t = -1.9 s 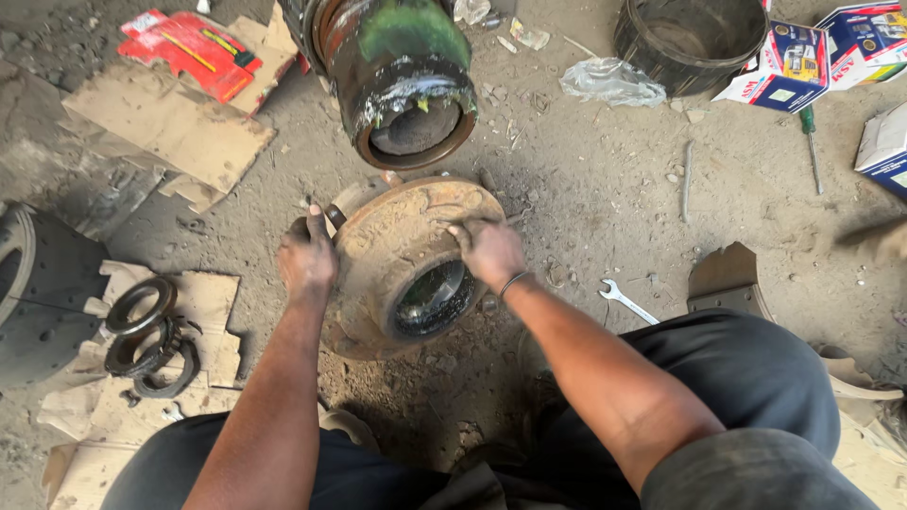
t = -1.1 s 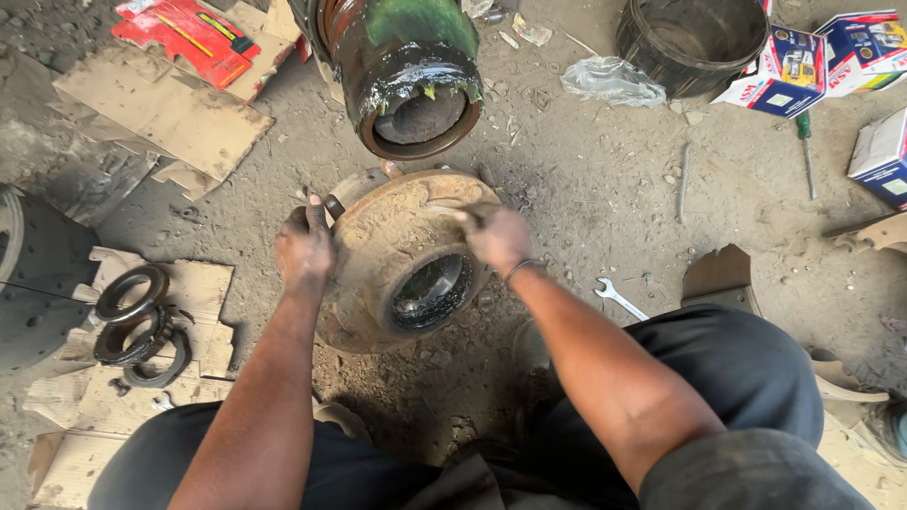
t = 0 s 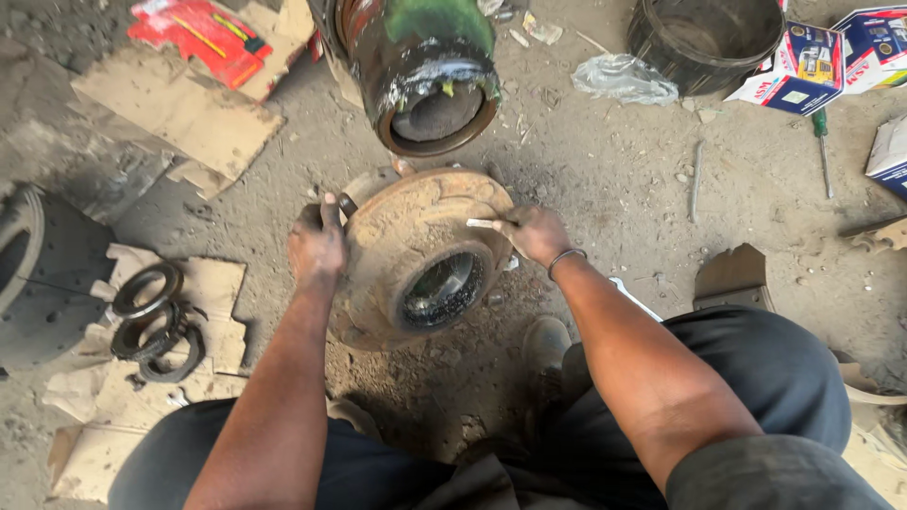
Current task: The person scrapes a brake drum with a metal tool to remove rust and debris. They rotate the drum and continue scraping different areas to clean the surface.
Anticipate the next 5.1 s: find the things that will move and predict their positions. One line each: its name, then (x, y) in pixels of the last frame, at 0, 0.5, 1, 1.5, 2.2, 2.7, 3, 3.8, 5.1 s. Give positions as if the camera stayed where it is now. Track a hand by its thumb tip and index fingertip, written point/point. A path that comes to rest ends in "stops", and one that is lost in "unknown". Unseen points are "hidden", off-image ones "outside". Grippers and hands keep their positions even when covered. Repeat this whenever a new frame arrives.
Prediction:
flat metal scraper tool: (486, 224) (477, 224) (469, 222) (471, 218) (457, 211) (456, 208) (458, 211) (444, 197) (448, 191)
left hand: (328, 194)/(324, 207) (327, 195)/(316, 206) (329, 194)/(315, 205) (324, 196)/(323, 211) (327, 192)/(323, 205) (335, 197)/(336, 212) (326, 197)/(324, 205) (325, 197)/(322, 204) (324, 205)/(325, 225)
right hand: (492, 225)/(503, 221) (482, 225)/(480, 221) (473, 222)/(487, 219) (464, 220)/(475, 221) (459, 213)/(472, 212) (451, 217)/(461, 220) (449, 213)/(461, 219) (459, 193)/(472, 201) (456, 185)/(453, 175)

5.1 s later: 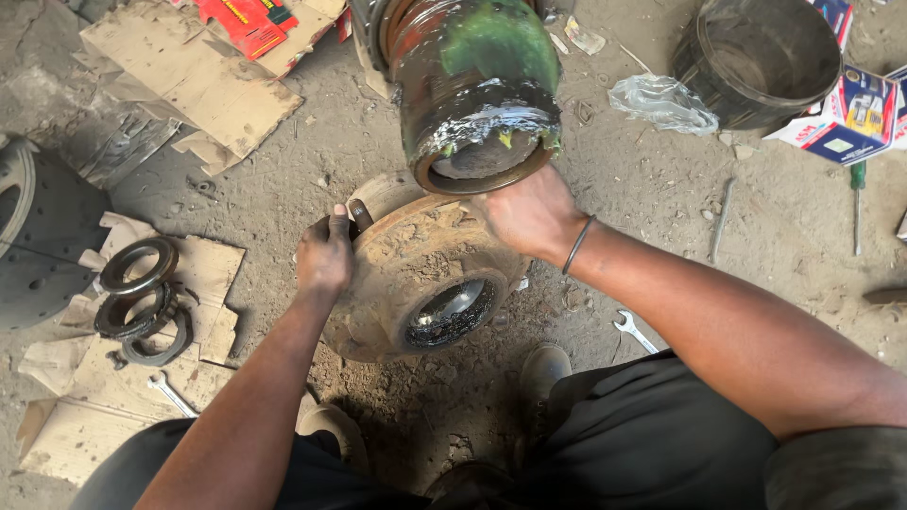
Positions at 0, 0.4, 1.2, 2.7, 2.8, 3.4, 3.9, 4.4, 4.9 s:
left hand: (334, 201)/(332, 219) (341, 204)/(345, 219) (343, 203)/(351, 220) (334, 201)/(337, 215) (333, 197)/(334, 207) (335, 201)/(338, 216) (335, 198)/(333, 207) stops
right hand: (477, 201)/(475, 189) (453, 193)/(448, 188) (459, 202)/(470, 196) (479, 191)/(471, 173) (463, 194)/(462, 179) (491, 183)/(497, 174) (460, 190)/(444, 181) (503, 202)/(505, 198) (489, 184)/(497, 164)

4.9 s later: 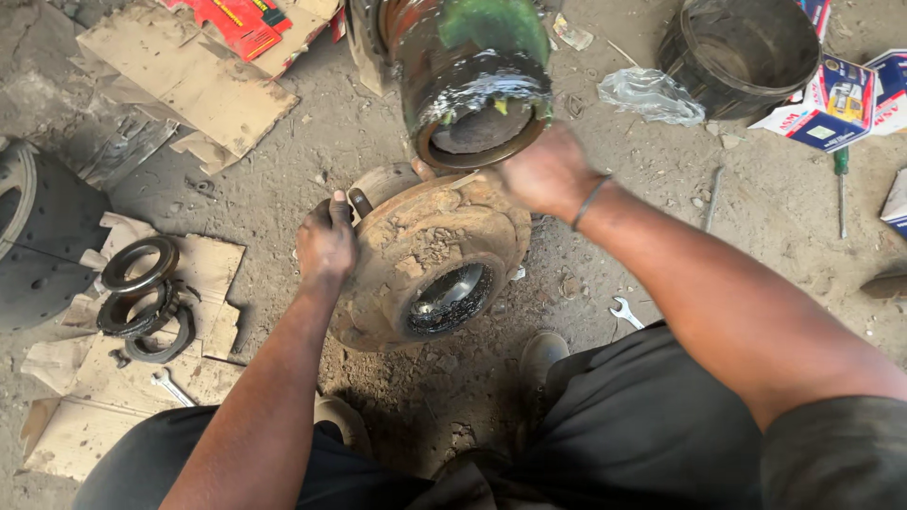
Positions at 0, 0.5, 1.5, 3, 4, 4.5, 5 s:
flat metal scraper tool: (465, 180) (474, 182) (492, 187) (448, 187) (466, 185) stops
right hand: (484, 173)/(492, 154) (469, 182)/(505, 200) (495, 192)/(492, 198) (467, 185)/(458, 176) (488, 192)/(483, 180) (506, 190)/(478, 179) (506, 185)/(490, 179)

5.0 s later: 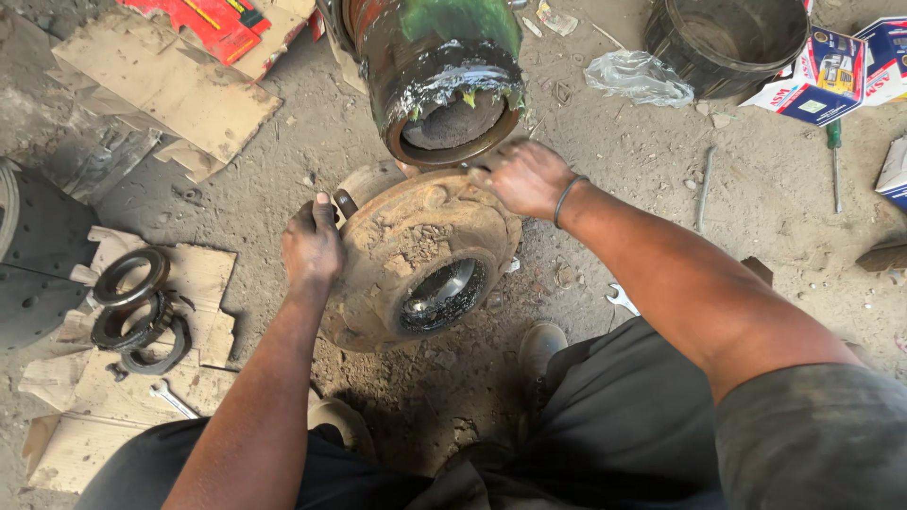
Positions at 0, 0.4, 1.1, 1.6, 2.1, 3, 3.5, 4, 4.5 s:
flat metal scraper tool: (456, 173) (454, 171) (473, 181) (464, 179) (499, 196) (441, 206) (444, 204) (455, 206) (463, 204)
right hand: (494, 177)/(478, 172) (494, 175)/(463, 169) (515, 183)/(503, 176) (509, 188)/(491, 181) (535, 197)/(540, 208) (458, 206)/(450, 203) (459, 215)/(457, 230) (464, 212)/(463, 230) (468, 211)/(470, 230)

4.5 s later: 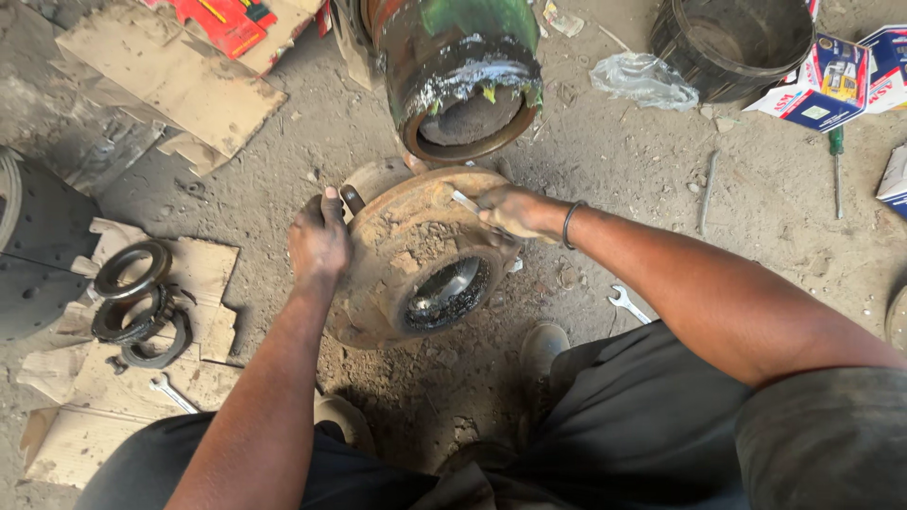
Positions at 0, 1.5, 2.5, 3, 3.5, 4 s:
flat metal scraper tool: (468, 203) (462, 216) (452, 215) (449, 213) (480, 217) (453, 216)
right hand: (473, 210)/(474, 228) (476, 221)/(480, 237) (460, 221)/(481, 237) (465, 215)/(476, 227) (487, 217)/(507, 209) (475, 216)/(482, 209)

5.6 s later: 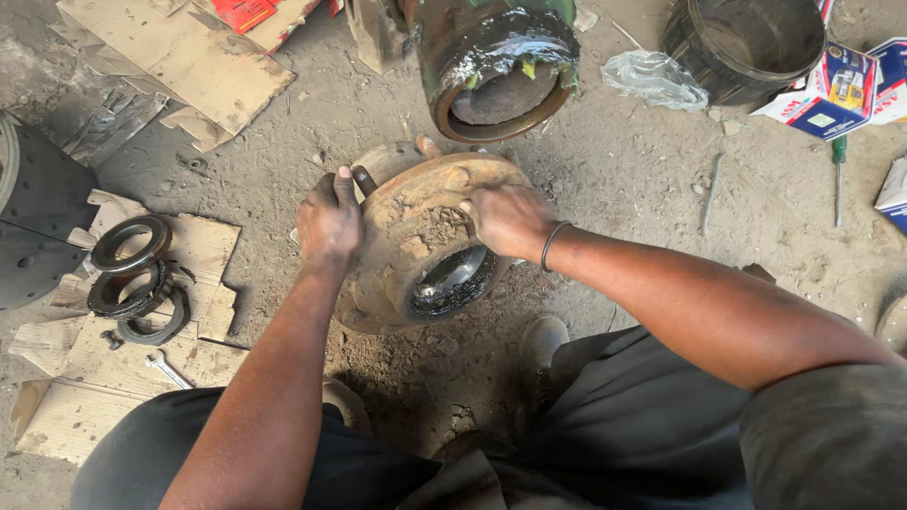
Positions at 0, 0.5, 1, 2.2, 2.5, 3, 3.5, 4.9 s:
flat metal scraper tool: (458, 207) (450, 209) (473, 203) (466, 189) (463, 192) (461, 205) (485, 210) (430, 201)
left hand: (340, 172)/(341, 185) (339, 166)/(336, 176) (342, 171)/(347, 188) (369, 171)/(363, 191) stops
right hand: (474, 208)/(485, 211) (478, 208)/(480, 226) (488, 210)/(502, 225) (484, 216)/(483, 224) (478, 202)/(478, 205) (486, 218)/(479, 206) (503, 216)/(502, 206) (465, 213)/(449, 194)

